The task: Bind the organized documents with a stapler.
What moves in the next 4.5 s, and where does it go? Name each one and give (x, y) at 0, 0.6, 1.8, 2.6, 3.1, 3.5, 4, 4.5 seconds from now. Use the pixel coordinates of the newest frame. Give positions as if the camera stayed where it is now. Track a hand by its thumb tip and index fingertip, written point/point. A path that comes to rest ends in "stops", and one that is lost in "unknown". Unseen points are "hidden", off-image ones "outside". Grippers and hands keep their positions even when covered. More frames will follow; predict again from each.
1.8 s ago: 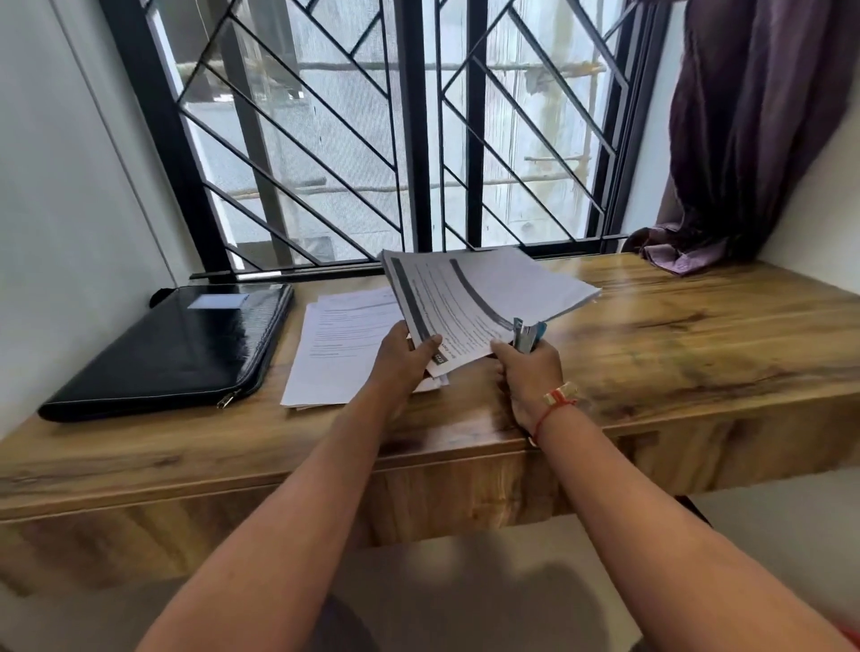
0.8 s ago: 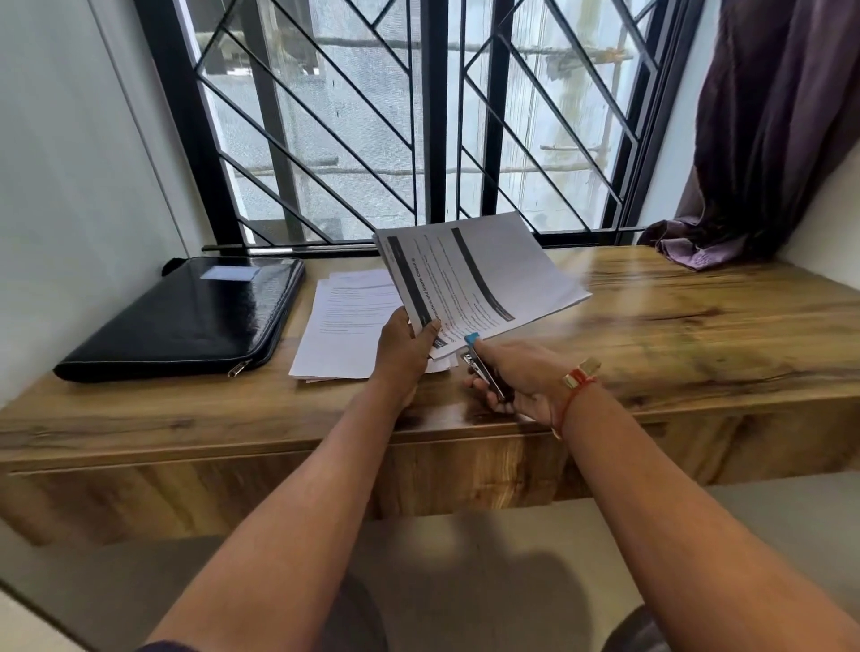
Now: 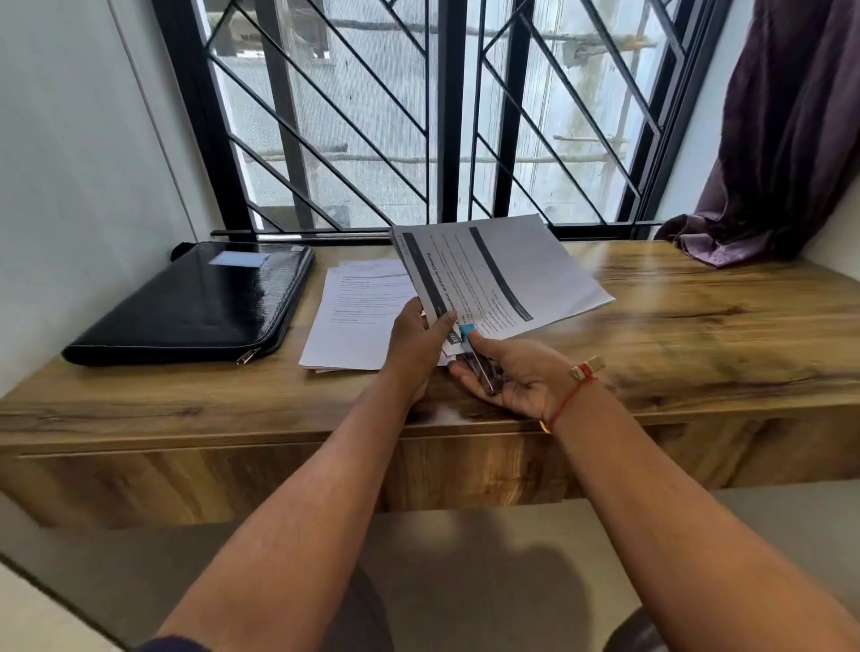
printed document with dark bands: (497, 277) (501, 278) (488, 278) (471, 223) (422, 191) (414, 270) (395, 322) (393, 323)
blue and silver stapler: (478, 359) (473, 361) (568, 335) (636, 331) stops
left hand: (451, 313)/(443, 299) (451, 313)/(441, 299) (446, 311)/(438, 294) (418, 262)/(417, 241) (317, 150)/(310, 141) (352, 271)/(361, 260) (341, 322)/(321, 302) (349, 325)/(342, 305)
right hand: (466, 336)/(464, 343) (459, 339)/(457, 342) (560, 336)/(579, 348) (548, 263)/(597, 194) (515, 150)/(519, 153) (482, 245)/(477, 266) (466, 330)/(459, 321) (519, 324)/(547, 316)

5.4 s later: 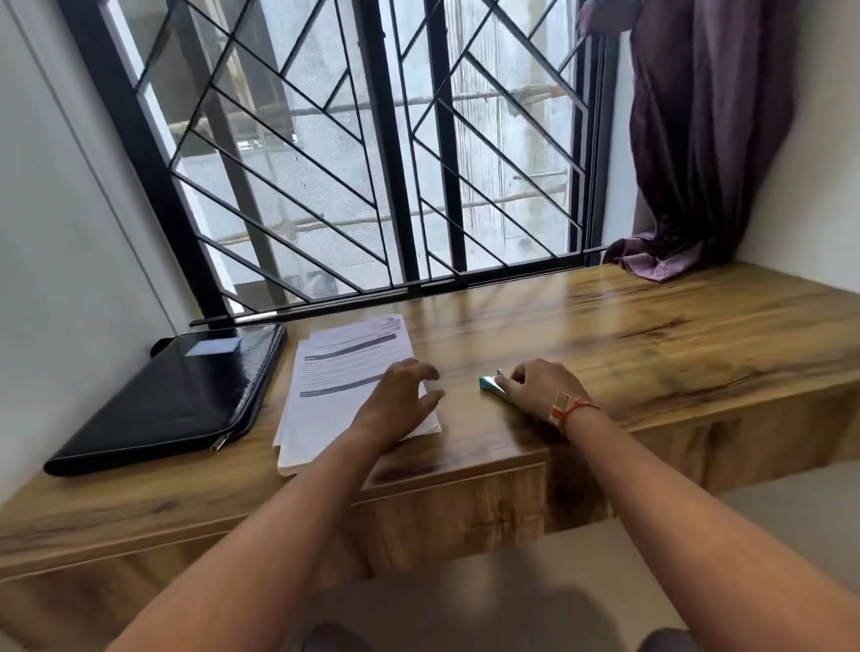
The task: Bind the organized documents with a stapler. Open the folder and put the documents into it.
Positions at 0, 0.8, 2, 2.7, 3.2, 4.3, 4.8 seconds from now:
printed document with dark bands: (349, 389) (349, 389) (349, 389) (349, 389) (349, 389) (367, 381) (385, 378)
stack of white papers: (290, 410) (290, 410) (290, 410) (290, 410) (290, 410) (305, 364) (325, 362)
blue and silver stapler: (494, 384) (531, 375) outside (4, 498) (7, 509) stops
left hand: (441, 392)/(438, 380) (517, 391)/(502, 393) outside (11, 504)/outside (297, 414)/(275, 419) (314, 399)/(296, 386) (344, 402)/(321, 399)
right hand: (496, 376)/(511, 390) (543, 356)/(537, 369) (179, 450)/(195, 398) (193, 444)/(213, 405) (395, 396)/(422, 387) (420, 387)/(426, 387) (436, 382)/(442, 381)

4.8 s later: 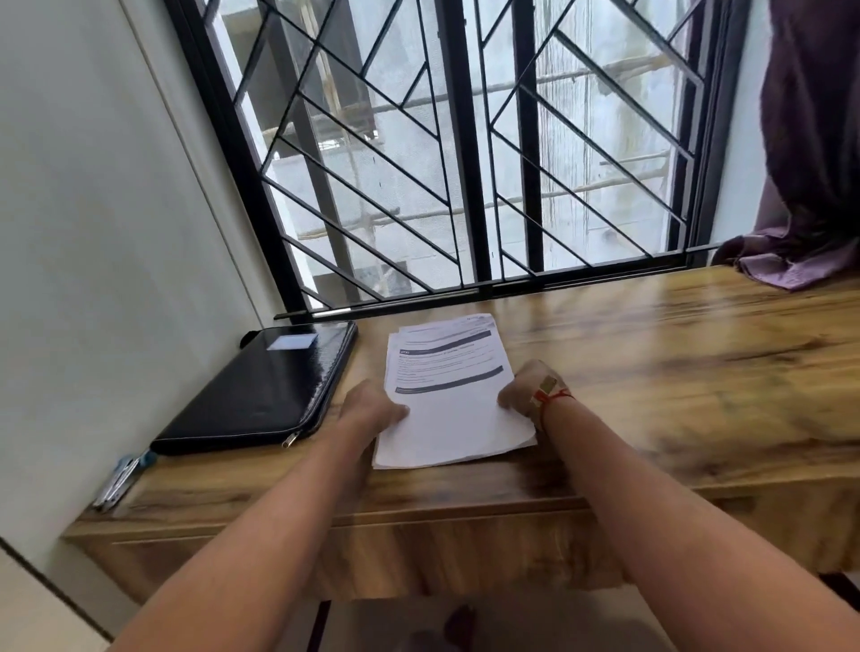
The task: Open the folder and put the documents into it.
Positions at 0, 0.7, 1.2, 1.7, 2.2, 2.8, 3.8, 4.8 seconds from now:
printed document with dark bands: (451, 387) (658, 358) (664, 348) stops
stack of white papers: (391, 370) (581, 334) (584, 345) stops
black zippered folder: (263, 386) (263, 386) (263, 386) (263, 386) (275, 381) (374, 369) (448, 395) (452, 394)
left hand: (409, 411)/(386, 405) (608, 370)/(581, 379) (584, 358)/(556, 357) (277, 388)/(244, 392) (219, 395)/(187, 415) (327, 389)/(294, 393) (507, 468)/(484, 407) (503, 452)/(490, 409)
right hand: (505, 398)/(512, 398) (742, 371)/(744, 370) (674, 350)/(694, 335) (348, 386)/(364, 409) (309, 392)/(324, 405) (424, 367)/(432, 379) (535, 460)/(556, 460) (562, 421)/(561, 420)

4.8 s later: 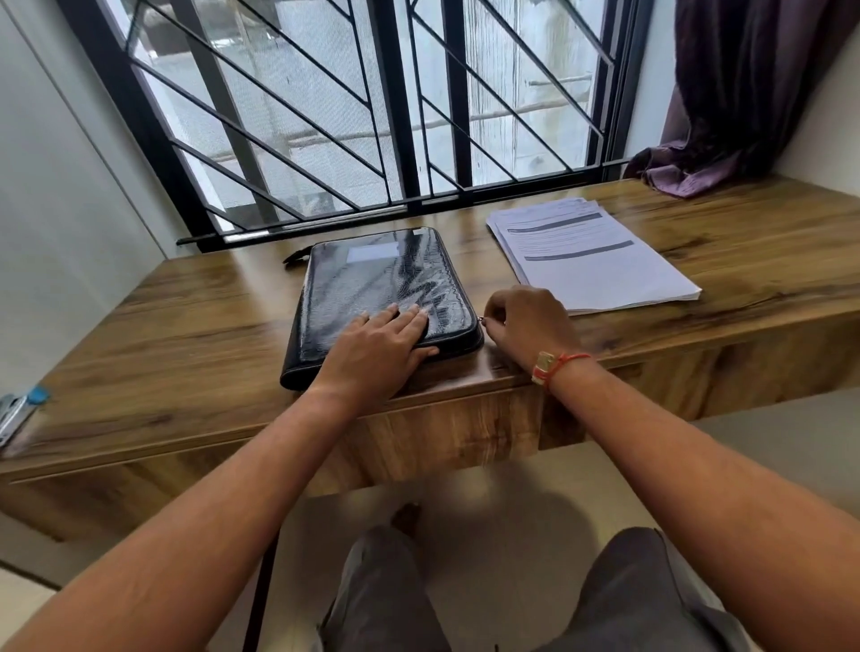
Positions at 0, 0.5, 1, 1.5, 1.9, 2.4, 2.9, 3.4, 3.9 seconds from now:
black zippered folder: (382, 298) (377, 300) (383, 308) (385, 311) (390, 319) (396, 322) (404, 321) (404, 325) (404, 329)
left hand: (432, 346)/(420, 311) (421, 357)/(413, 319) (363, 274)/(345, 253) (357, 277)/(340, 259) (358, 276)/(350, 253) stops
right hand: (487, 315)/(486, 315) (468, 287)/(467, 289) (462, 282)/(459, 282) (453, 254)/(453, 259) (445, 232)/(445, 236) (417, 219)/(417, 221) (377, 224)/(380, 225) (328, 233)/(329, 233) (311, 235)/(314, 235)

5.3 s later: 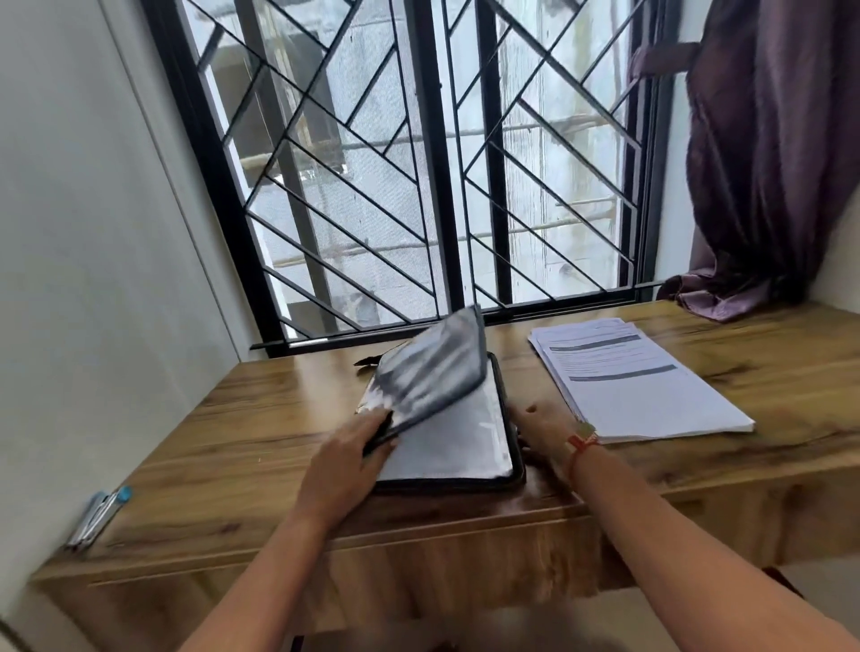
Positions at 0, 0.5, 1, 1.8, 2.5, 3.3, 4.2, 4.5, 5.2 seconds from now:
printed document with dark bands: (625, 378) (625, 378) (625, 378) (625, 378) (625, 378) (625, 378) (625, 378) (629, 397) (612, 371)
black zippered folder: (441, 410) (412, 372) (405, 377) (404, 375) (419, 380) (415, 377) (405, 377) stops
left hand: (400, 441)/(389, 409) (320, 330)/(323, 366) (310, 333)/(318, 358) (342, 344)/(357, 303) (437, 373)/(418, 329) (452, 374)/(428, 351) stops
right hand: (496, 398)/(510, 434) (483, 457)/(515, 456) (465, 396)/(507, 378) (463, 402)/(505, 372) (484, 368)/(508, 364) (517, 377)/(511, 377) (566, 357)/(580, 360) (565, 362)/(562, 339) (558, 304)/(560, 298)

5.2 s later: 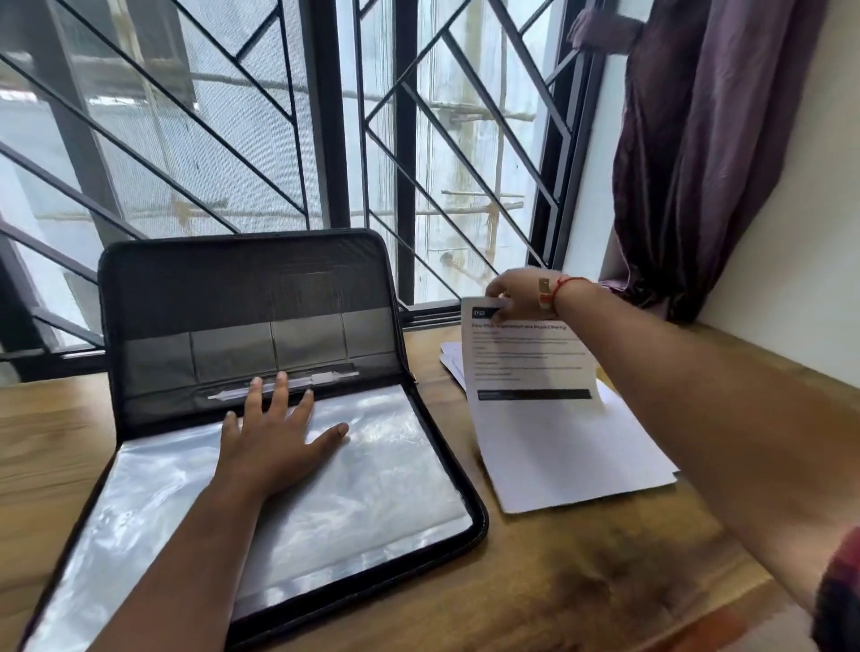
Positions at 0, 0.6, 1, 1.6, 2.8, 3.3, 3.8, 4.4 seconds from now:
printed document with dark bands: (540, 401) (448, 248) (421, 393) (450, 403) (467, 442) (521, 411) (542, 389) (524, 389)
left hand: (344, 424)/(308, 387) (334, 404)/(308, 375) (314, 395)/(315, 374) (334, 419)/(336, 401) (328, 422)/(330, 398) (365, 438)/(337, 389) (345, 409)/(344, 408) (338, 401)/(341, 402)
right hand: (490, 319)/(491, 310) (500, 120)/(493, 121) (489, 332)/(482, 324) (490, 355)/(494, 341) (425, 444)/(417, 402) (469, 398)/(444, 358) (487, 377)/(466, 342) (478, 380)/(454, 347)

